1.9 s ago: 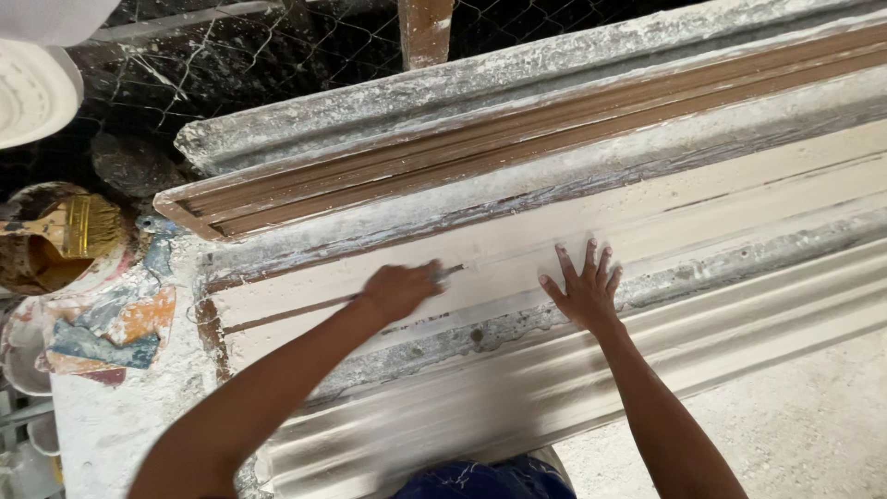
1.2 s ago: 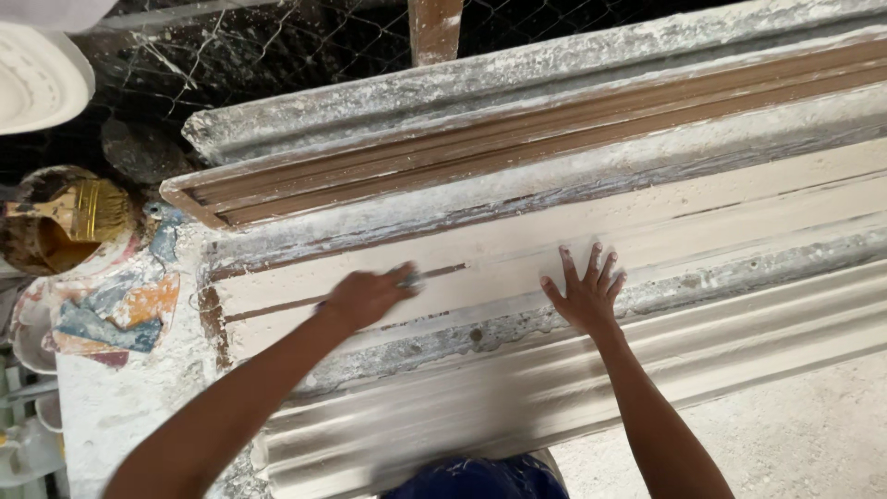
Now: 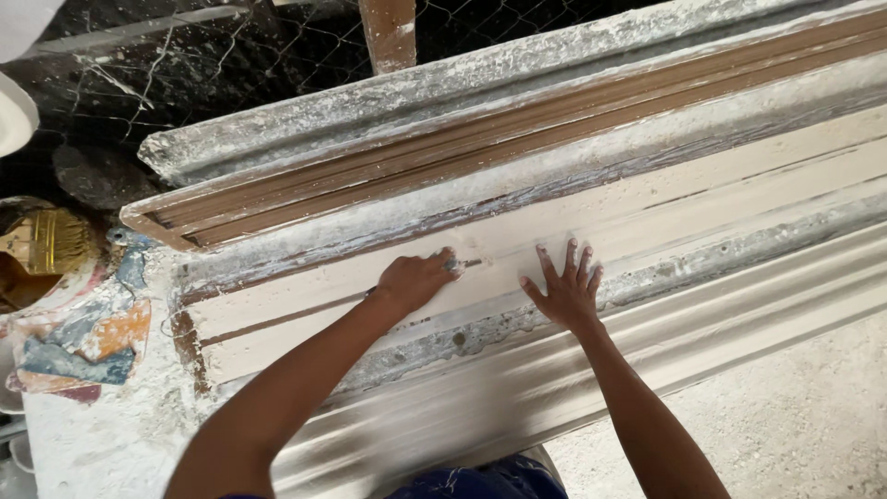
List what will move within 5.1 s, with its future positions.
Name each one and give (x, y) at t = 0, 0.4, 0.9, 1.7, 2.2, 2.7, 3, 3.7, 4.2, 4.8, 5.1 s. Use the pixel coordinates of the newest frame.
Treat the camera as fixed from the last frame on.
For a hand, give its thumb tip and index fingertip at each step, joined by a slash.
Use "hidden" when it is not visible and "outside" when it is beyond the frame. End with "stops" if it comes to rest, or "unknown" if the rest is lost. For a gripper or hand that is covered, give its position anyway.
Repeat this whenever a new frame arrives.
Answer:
metal putty knife with purple and yellow handle: (443, 268) (475, 262) (499, 255) (517, 255) (540, 248) (552, 247) (512, 262) (598, 235) (640, 227) (606, 230) (609, 231)
left hand: (444, 281)/(457, 272) (473, 273)/(479, 271) (493, 271)/(501, 271) (524, 265)/(532, 247) (532, 264)/(551, 261) (543, 262)/(558, 258) (518, 267)/(535, 266) (592, 248)/(600, 245) (637, 238)/(636, 237) (609, 242)/(608, 238) (616, 245)/(607, 241)
right hand: (522, 281)/(540, 245) (523, 283)/(541, 246) (531, 281)/(550, 244) (675, 240)/(701, 202) (668, 246)/(693, 209) (668, 246)/(695, 207) (668, 246)/(695, 208) (673, 244)/(699, 205) (676, 245)/(703, 204) (673, 240)/(698, 201) (665, 243)/(691, 203)

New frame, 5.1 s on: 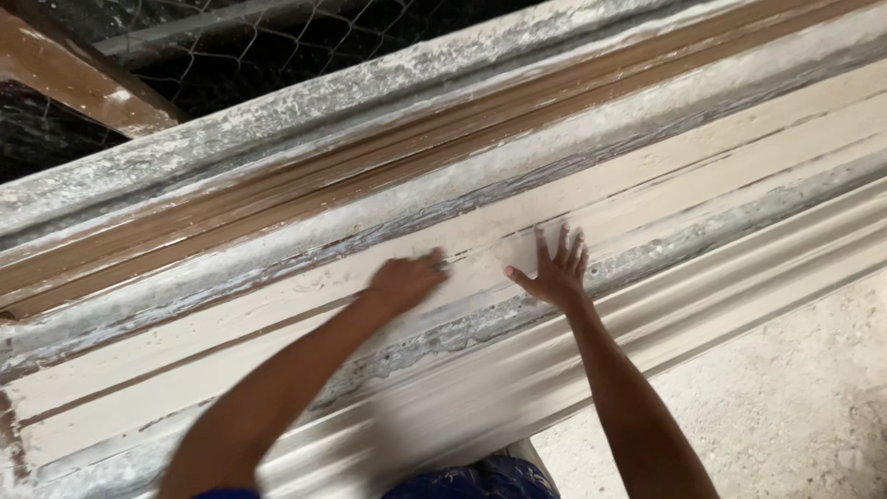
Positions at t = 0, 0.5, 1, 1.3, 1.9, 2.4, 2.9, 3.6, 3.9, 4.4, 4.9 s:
metal putty knife with purple and yellow handle: (435, 268) (464, 252) (446, 273) (514, 248) (560, 238) (576, 228) (581, 229) (646, 199) (552, 236) (567, 233) (605, 213)
left hand: (438, 283)/(438, 277) (445, 266)/(476, 264) (437, 290)/(467, 266) (526, 251)/(521, 232) (566, 252)/(563, 243) (575, 245)/(581, 240) (585, 245)/(586, 239) (636, 208)/(649, 207) (546, 252)/(568, 241) (570, 241)/(588, 233) (603, 217)/(618, 207)
right hand: (507, 272)/(540, 226) (534, 262)/(566, 217) (639, 231)/(666, 190) (632, 235)/(663, 189) (622, 242)/(655, 194) (619, 243)/(652, 194) (621, 240)/(654, 190) (653, 225)/(677, 182) (742, 176)/(758, 142) (724, 188)/(743, 150) (721, 193)/(741, 150)

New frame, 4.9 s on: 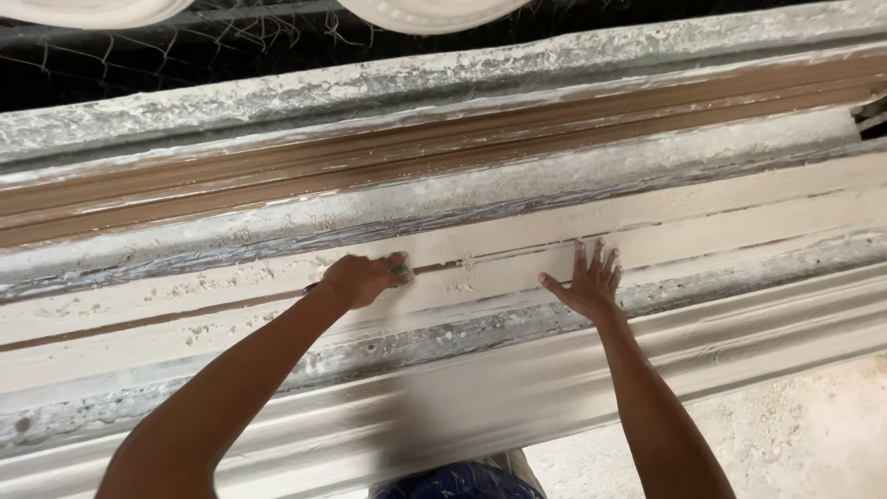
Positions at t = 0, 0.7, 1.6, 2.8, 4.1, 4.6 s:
metal putty knife with purple and yellow handle: (395, 273) (483, 259) (493, 272) (506, 269) (605, 272) (587, 279)
left hand: (389, 277)/(414, 271) (473, 272)/(491, 272) (484, 282)/(515, 264) (496, 271)/(522, 274) (601, 280)/(617, 269) (586, 290)/(602, 271)
right hand: (541, 279)/(579, 240) (534, 279)/(575, 243) (639, 279)/(665, 243) (623, 287)/(654, 250) (738, 277)/(757, 240) (738, 284)/(761, 248)

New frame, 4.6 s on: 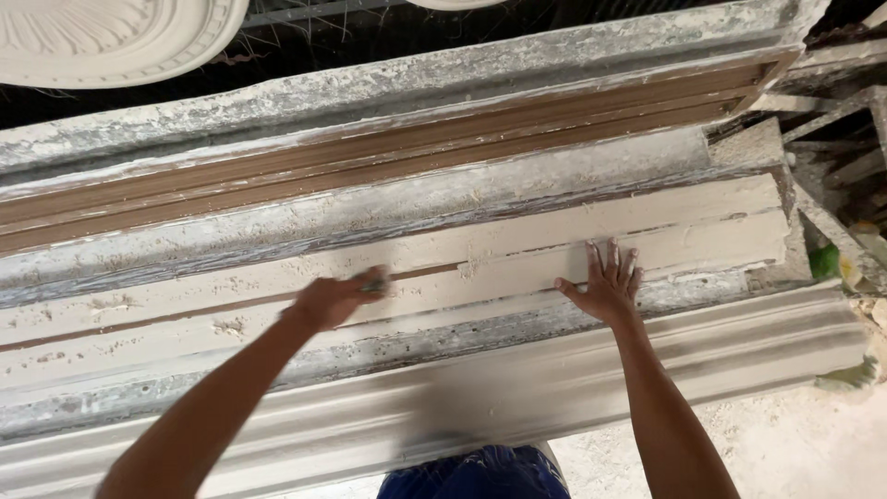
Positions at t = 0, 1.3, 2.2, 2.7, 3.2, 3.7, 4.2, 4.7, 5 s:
metal putty knife with purple and yellow handle: (367, 288) (493, 265) (531, 278) (594, 266) (668, 256) (668, 249) (630, 267) (629, 271) (751, 244)
left hand: (367, 300)/(387, 279) (485, 276)/(495, 276) (529, 283)/(550, 279) (589, 278)/(606, 274) (664, 267)/(674, 268) (668, 262)/(682, 261) (628, 283)/(646, 262) (622, 282)/(647, 280) (737, 258)/(754, 257)
right hand: (554, 282)/(590, 241) (546, 287)/(581, 246) (737, 244)/(770, 212) (772, 253)/(806, 216) (781, 255)/(822, 217) (775, 258)/(812, 223) (775, 261)/(819, 226) (769, 269)/(810, 238) (763, 270)/(803, 231)

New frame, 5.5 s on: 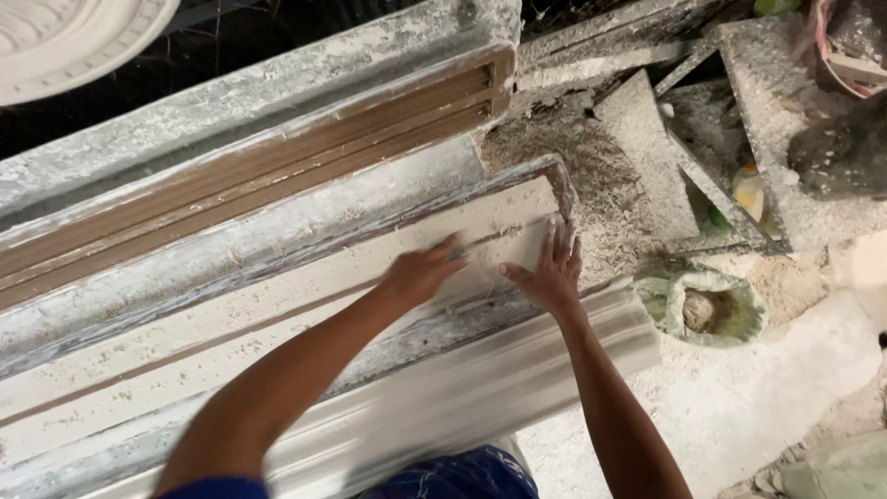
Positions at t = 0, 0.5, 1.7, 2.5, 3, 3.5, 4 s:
metal putty knife with purple and yellow handle: (449, 255) (447, 258) (510, 207) (274, 391) outside outside outside
left hand: (440, 269)/(467, 260) (439, 272)/(465, 262) (521, 230)/(525, 222) (277, 384)/(260, 359) outside outside outside
right hand: (503, 264)/(557, 216) (495, 268)/(558, 220) (495, 263)/(565, 215) (528, 229)/(579, 175) (268, 413)/(279, 401) outside outside

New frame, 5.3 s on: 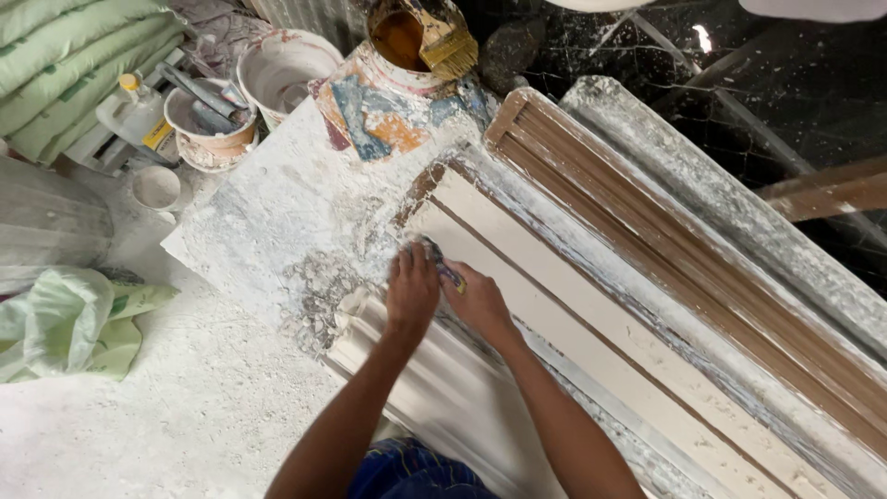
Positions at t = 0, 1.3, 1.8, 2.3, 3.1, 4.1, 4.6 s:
metal putty knife with purple and yellow handle: (438, 262) (435, 264) (440, 272) (419, 250) (442, 259) (349, 221) (368, 226)
left hand: (429, 278)/(425, 250) (419, 281)/(418, 248) (426, 273)/(416, 247) (420, 275)/(414, 247) (441, 285)/(440, 240) (321, 214)/(350, 246) (348, 225)/(374, 253)
right hand: (446, 280)/(449, 262) (440, 286)/(444, 263) (439, 283)/(439, 255) (430, 277)/(433, 256) (474, 366)/(486, 328) (514, 359)/(551, 340) (520, 363)/(553, 346)

